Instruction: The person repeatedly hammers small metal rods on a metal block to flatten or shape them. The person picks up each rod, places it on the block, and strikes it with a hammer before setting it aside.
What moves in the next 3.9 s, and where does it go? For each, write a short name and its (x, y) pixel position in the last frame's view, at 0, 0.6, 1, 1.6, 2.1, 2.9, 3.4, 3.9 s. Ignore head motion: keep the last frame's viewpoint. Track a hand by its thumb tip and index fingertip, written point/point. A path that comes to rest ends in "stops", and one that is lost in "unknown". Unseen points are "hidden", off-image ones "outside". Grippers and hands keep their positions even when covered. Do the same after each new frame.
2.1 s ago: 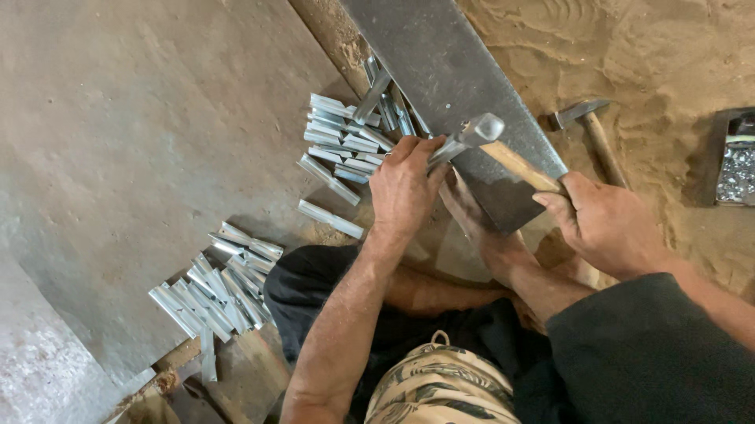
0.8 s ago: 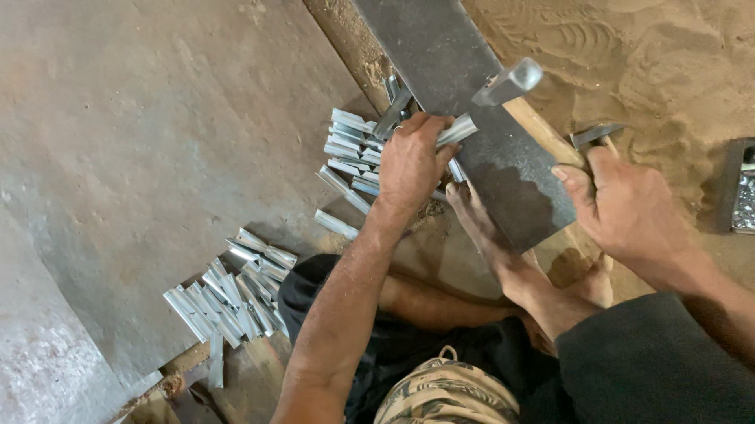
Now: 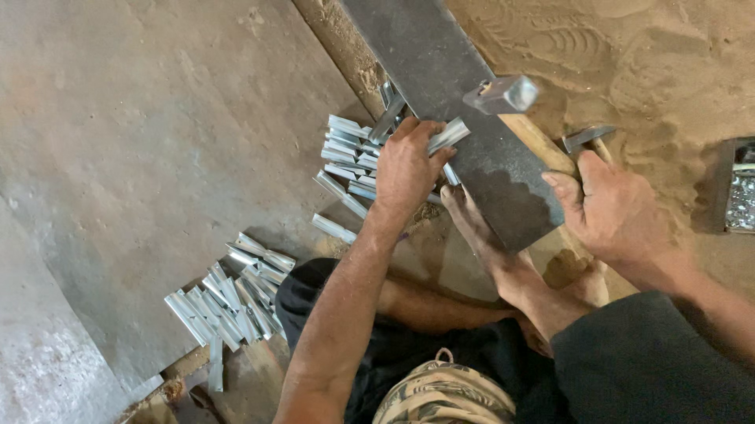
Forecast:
long wooden-handled hammer: (534, 141) (520, 131) (528, 128) (511, 137) (523, 127) (581, 142) (534, 176) (547, 192)
notched silver metal rod: (439, 140) (437, 137) (437, 138) (438, 138) (438, 135) (438, 136) (427, 157) (403, 142)
left hand: (453, 155)/(440, 130) (450, 152)/(438, 126) (451, 151)/(439, 125) (451, 149)/(438, 124) (453, 149)/(438, 124) (452, 148)/(438, 124) (424, 134)/(423, 116) (417, 149)/(420, 130)
right hand: (543, 175)/(576, 182) (543, 172)/(572, 177) (545, 168)/(576, 174) (537, 174)/(570, 181) (540, 166)/(573, 173) (574, 168)/(580, 174) (572, 195)/(574, 210) (556, 152)/(547, 149)

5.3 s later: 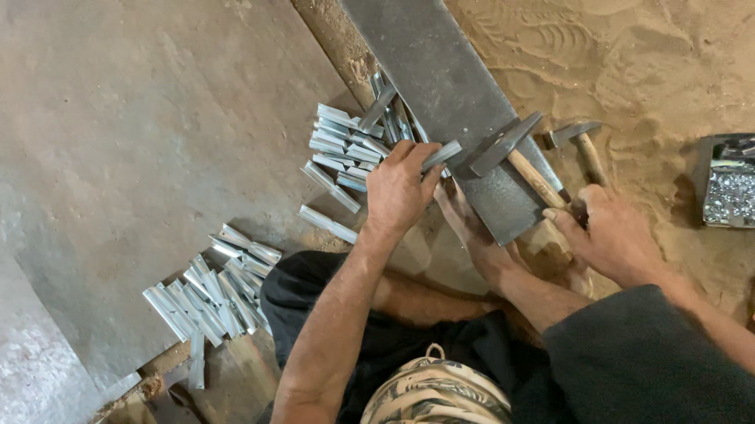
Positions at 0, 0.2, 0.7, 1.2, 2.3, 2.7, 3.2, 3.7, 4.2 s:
long wooden-handled hammer: (533, 177) (542, 169) (509, 169) (558, 140) (531, 145) (524, 148) (514, 148) (614, 172) (537, 188)
notched silver metal rod: (431, 160) (433, 159) (438, 160) (429, 143) (446, 139) (445, 141) (447, 141) (445, 143) (258, 210)
left hand: (442, 165)/(437, 147) (444, 169)/(439, 149) (446, 171)/(440, 147) (445, 157)/(431, 130) (452, 153)/(446, 129) (451, 154)/(445, 129) (451, 153)/(444, 131) (454, 154)/(443, 132) (275, 207)/(255, 188)
right hand: (550, 214)/(582, 210) (565, 200)/(587, 204) (533, 203)/(551, 205) (570, 186)/(588, 195) (547, 186)/(570, 189) (546, 190)/(566, 195) (541, 190)/(561, 197) (548, 180)/(569, 186) (569, 200)/(567, 205)

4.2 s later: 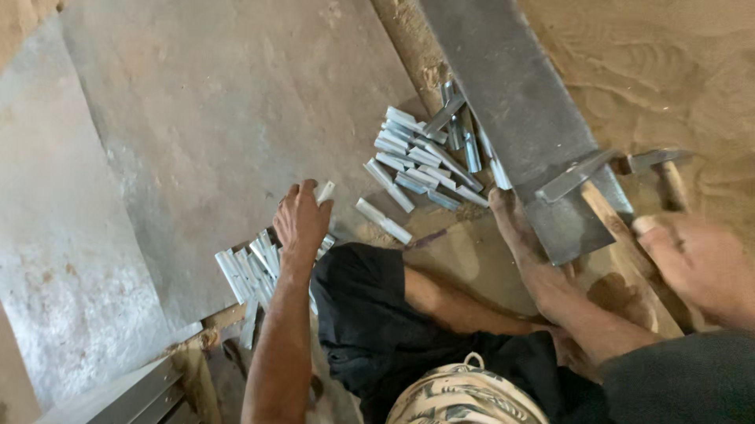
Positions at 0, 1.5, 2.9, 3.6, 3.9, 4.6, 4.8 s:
long wooden-handled hammer: (606, 214) (619, 216) (625, 183) (589, 179) (590, 179) (633, 206) (642, 161)
notched silver metal rod: (321, 198) (314, 220) stops
notched silver metal rod: (383, 221) (493, 175) (508, 159) (507, 162) (512, 160) (509, 164) (498, 160)
left hand: (335, 198)/(321, 179) (507, 185)/(500, 163) (521, 175)/(514, 147) (517, 174)/(514, 148) (521, 174)/(513, 149) (521, 176)/(510, 150) (511, 173)/(493, 134)
right hand: (642, 232)/(640, 236) (634, 262)/(664, 270) (645, 232)/(667, 243) (619, 230)/(643, 237) (619, 225)/(648, 232) (616, 215)/(635, 221) (645, 208)/(643, 226)

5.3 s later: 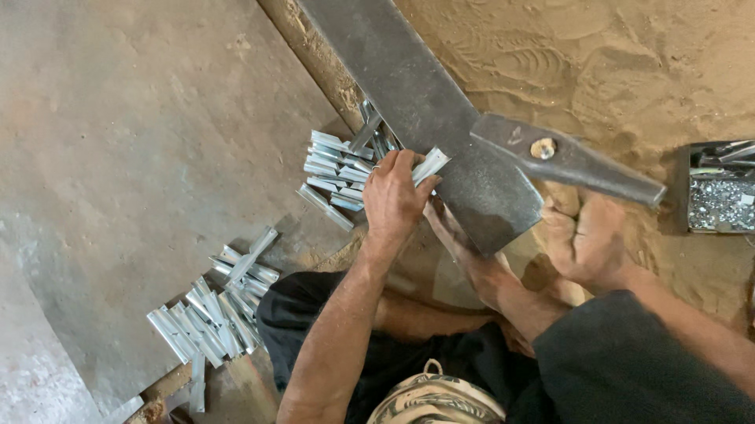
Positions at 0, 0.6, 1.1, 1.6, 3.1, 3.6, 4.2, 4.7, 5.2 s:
long wooden-handled hammer: (562, 191) (525, 214) (525, 214) (525, 214) (534, 173) (523, 166) (495, 172) (562, 161) (527, 185)
notched silver metal rod: (421, 171) (383, 167) (383, 166) (395, 170) (414, 181) (424, 169) (428, 168) (429, 172) (293, 186)
left hand: (437, 181)/(419, 162) (400, 173)/(401, 149) (396, 170)/(400, 149) (400, 161)/(403, 149) (437, 189)/(420, 161) (443, 178)/(431, 152) (443, 178)/(432, 154) (443, 180)/(430, 158) (317, 191)/(291, 175)
right hand: (539, 208)/(548, 194) (562, 207)/(550, 199) (492, 146)/(485, 148) (443, 143)/(442, 143) (554, 213)/(570, 214) (553, 211)/(573, 213) (532, 210)/(556, 213) (563, 201)/(568, 212) (546, 218)/(555, 234)

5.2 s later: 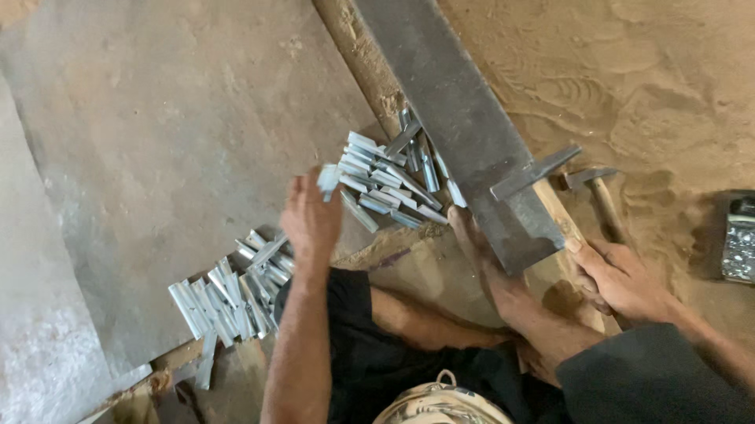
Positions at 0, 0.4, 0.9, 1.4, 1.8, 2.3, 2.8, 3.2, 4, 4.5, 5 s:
long wooden-handled hammer: (556, 210) (551, 237) (551, 237) (551, 237) (551, 237) (551, 237) (551, 237) (551, 237) (551, 237) (551, 237) (580, 226)
notched silver metal rod: (327, 183) (255, 221) stops
notched silver metal rod: (357, 210) (352, 207) (334, 194) (419, 175) (427, 181) (427, 192) (455, 169) (433, 160) (406, 194) (448, 199) (457, 209)
left hand: (346, 191)/(323, 172) (344, 197)/(324, 196) (340, 180)/(333, 170) (432, 180)/(411, 158) (443, 188)/(424, 165) (441, 196)/(425, 173) (461, 173)/(455, 160) (445, 151)/(446, 151) (411, 195)/(402, 169) (458, 207)/(452, 185) (469, 218)/(458, 201)
right hand: (570, 245)/(577, 263) (586, 205)/(573, 196) (518, 168)/(519, 180) (514, 143)/(497, 135) (493, 159)/(489, 157) (466, 183)/(463, 171) (461, 173)/(461, 160) (509, 144)/(503, 136) (533, 132)/(528, 130) (502, 164)/(517, 166) (589, 264)/(614, 271)

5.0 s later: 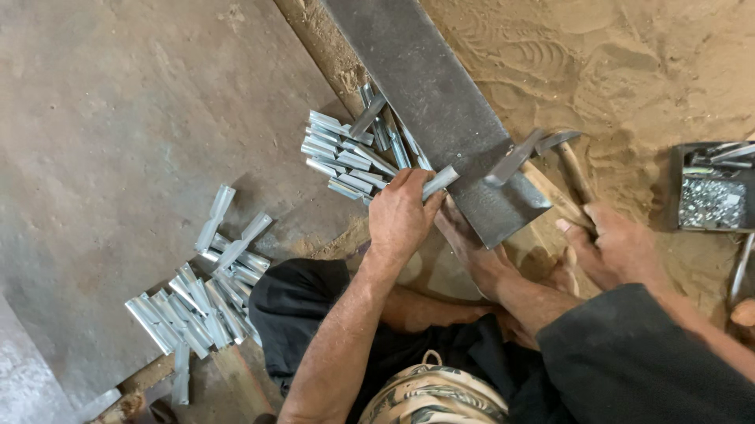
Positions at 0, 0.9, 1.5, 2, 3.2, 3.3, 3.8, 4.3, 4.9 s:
long wooden-handled hammer: (550, 192) (553, 159) (531, 165) (524, 170) (538, 211) (538, 211) (538, 211) (538, 211) (545, 198)
notched silver metal rod: (431, 186) (420, 171) (434, 164) (435, 165) (404, 165) (397, 162) (381, 165) (407, 154) (435, 185)
left hand: (442, 194)/(430, 177) (437, 181)/(422, 155) (446, 177)/(436, 150) (446, 179)/(434, 154) (414, 175)/(416, 149) (415, 168)/(414, 146) (388, 173)/(399, 152) (416, 168)/(412, 153) (444, 193)/(437, 173)
right hand: (559, 228)/(582, 232) (560, 201)/(571, 204) (551, 206)/(564, 196) (538, 209)/(547, 205) (567, 201)/(555, 200) (574, 182)/(559, 173) (494, 147)/(492, 145) (476, 132)/(477, 135) (560, 228)/(575, 229)

